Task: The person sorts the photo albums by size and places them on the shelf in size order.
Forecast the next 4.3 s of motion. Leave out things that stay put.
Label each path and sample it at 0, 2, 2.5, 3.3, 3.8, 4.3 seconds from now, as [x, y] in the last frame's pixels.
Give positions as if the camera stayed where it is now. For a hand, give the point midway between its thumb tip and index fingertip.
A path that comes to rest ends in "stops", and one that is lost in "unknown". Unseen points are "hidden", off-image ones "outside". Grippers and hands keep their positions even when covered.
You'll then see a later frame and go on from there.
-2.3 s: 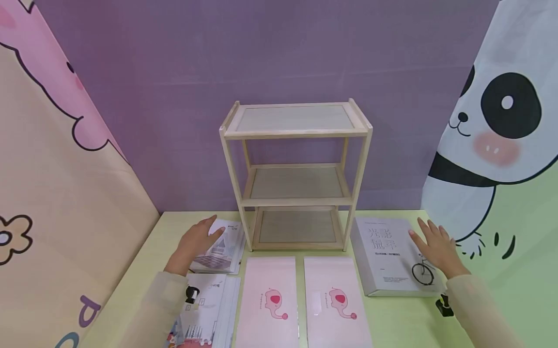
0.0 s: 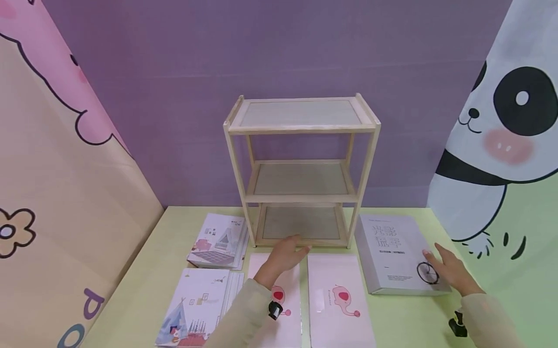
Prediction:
left hand: [299, 239] [351, 257] [360, 260] [372, 269] [373, 269] [367, 267]

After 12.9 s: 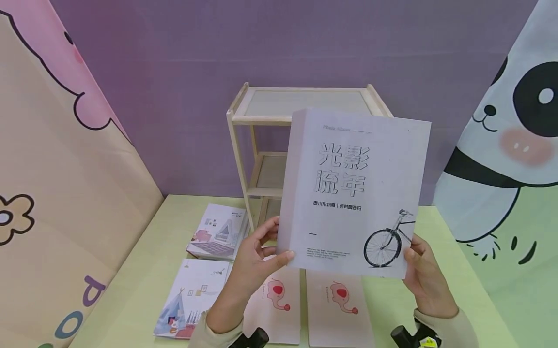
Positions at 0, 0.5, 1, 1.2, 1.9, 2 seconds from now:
large white bicycle photo album: [354, 191] [340, 178] [336, 163] [336, 156] [333, 134] [333, 133]
left hand: [281, 233] [271, 220] [269, 205] [266, 198] [263, 175] [264, 173]
right hand: [386, 235] [378, 223] [378, 205] [377, 198] [376, 177] [376, 176]

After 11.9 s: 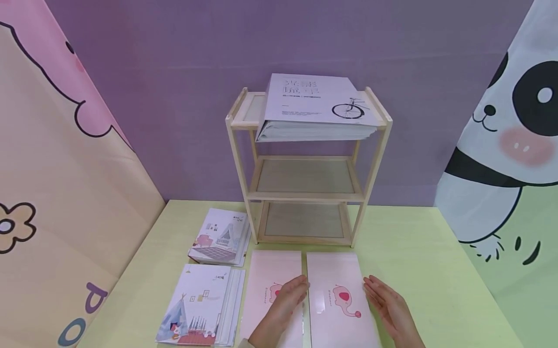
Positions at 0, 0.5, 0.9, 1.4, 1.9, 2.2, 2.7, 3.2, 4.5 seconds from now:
left hand: [299, 277] [300, 282] [300, 285] [305, 291] [301, 287] [298, 286] [297, 287] [301, 289] [301, 291]
right hand: [360, 273] [362, 284] [363, 291] [362, 297] [365, 297] [362, 297] [362, 301] [357, 304] [354, 298]

